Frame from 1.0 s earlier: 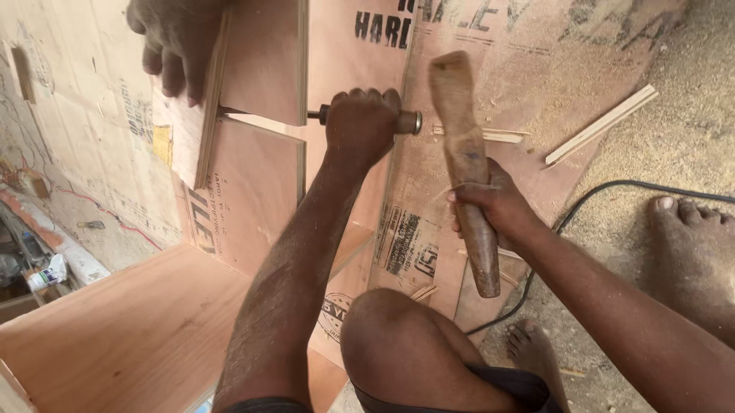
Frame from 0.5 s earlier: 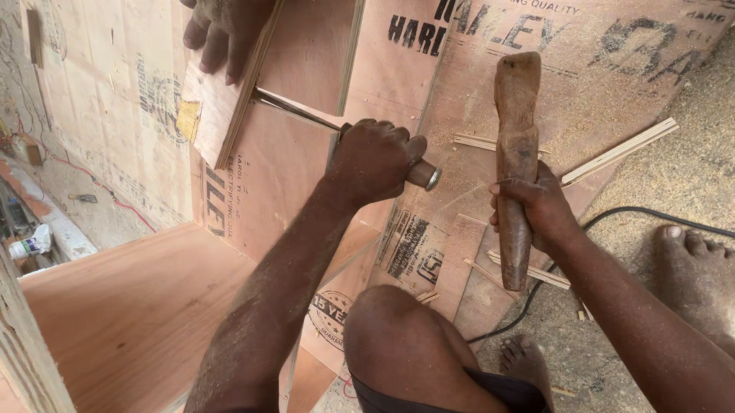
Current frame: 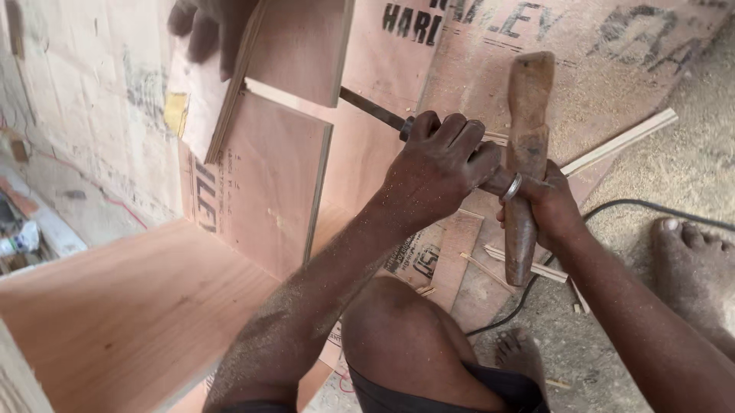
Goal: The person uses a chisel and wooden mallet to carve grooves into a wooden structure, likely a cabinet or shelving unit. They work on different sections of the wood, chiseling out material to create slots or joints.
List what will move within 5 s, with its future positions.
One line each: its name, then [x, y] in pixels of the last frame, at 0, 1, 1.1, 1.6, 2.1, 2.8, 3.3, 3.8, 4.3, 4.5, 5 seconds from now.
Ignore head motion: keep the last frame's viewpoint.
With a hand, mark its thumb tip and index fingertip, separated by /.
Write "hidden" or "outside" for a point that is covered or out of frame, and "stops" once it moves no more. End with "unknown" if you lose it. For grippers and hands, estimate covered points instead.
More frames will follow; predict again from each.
wood-handled chisel: [411, 131] [323, 113] [318, 113] [313, 105] [316, 122] [232, 106] [140, 63] [150, 104] [157, 131] [123, 106] [154, 153]
wooden mallet: [526, 164] [515, 169] [515, 169] [562, 151] [614, 182] [489, 142] [467, 139] [265, 144] [292, 153] [338, 91] [320, 121]
left hand: [476, 165]/[485, 150] [381, 114]/[373, 103] [376, 122]/[369, 107] [377, 114]/[365, 85] [374, 134]/[365, 117] [262, 86]/[236, 83] [255, 63]/[177, 48] [279, 65]/[242, 62] [238, 84]/[192, 78] [214, 66]/[167, 82] [216, 74]/[159, 76]
right hand: [512, 182]/[515, 168] [491, 201]/[516, 165] [491, 205]/[514, 167] [500, 229]/[526, 181] [476, 260]/[506, 211] [452, 234]/[498, 169] [445, 236]/[494, 161] [418, 226]/[381, 101] [419, 238]/[389, 111] [423, 215]/[456, 75] [412, 241]/[438, 117]

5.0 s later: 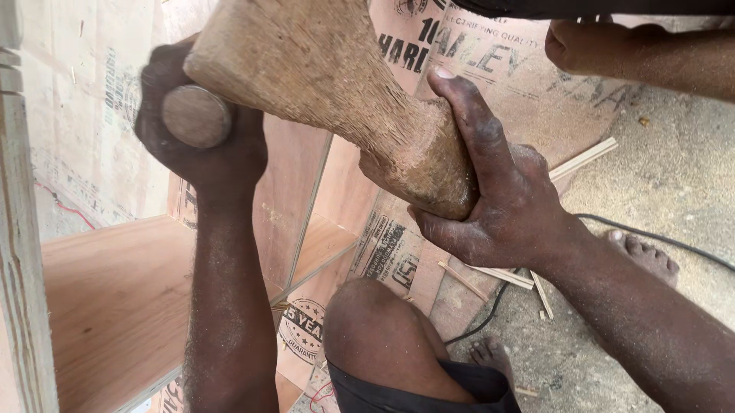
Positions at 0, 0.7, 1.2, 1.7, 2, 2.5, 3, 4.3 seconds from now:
wood-handled chisel: [197, 116] [151, 87] [170, 116] [233, 115] [267, 115] [322, 114] [410, 215] [376, 406]
wooden mallet: [350, 98] [340, 111] [361, 113] [307, 145] [294, 129] [459, 103] [506, 114] [501, 400]
left hand: [260, 55]/[216, 49] [190, 58]/[186, 70] [248, 93]/[194, 89] [287, 75]/[249, 61] [286, 77]/[252, 61] [356, 120]/[367, 86] [433, 186]/[395, 175] outside/[425, 407]
right hand: [414, 214]/[453, 89] [405, 221]/[449, 97] [411, 215]/[463, 104] [402, 214]/[404, 116] [408, 209]/[394, 105] [449, 193]/[517, 73] [469, 242]/[480, 146] outside/[450, 364]

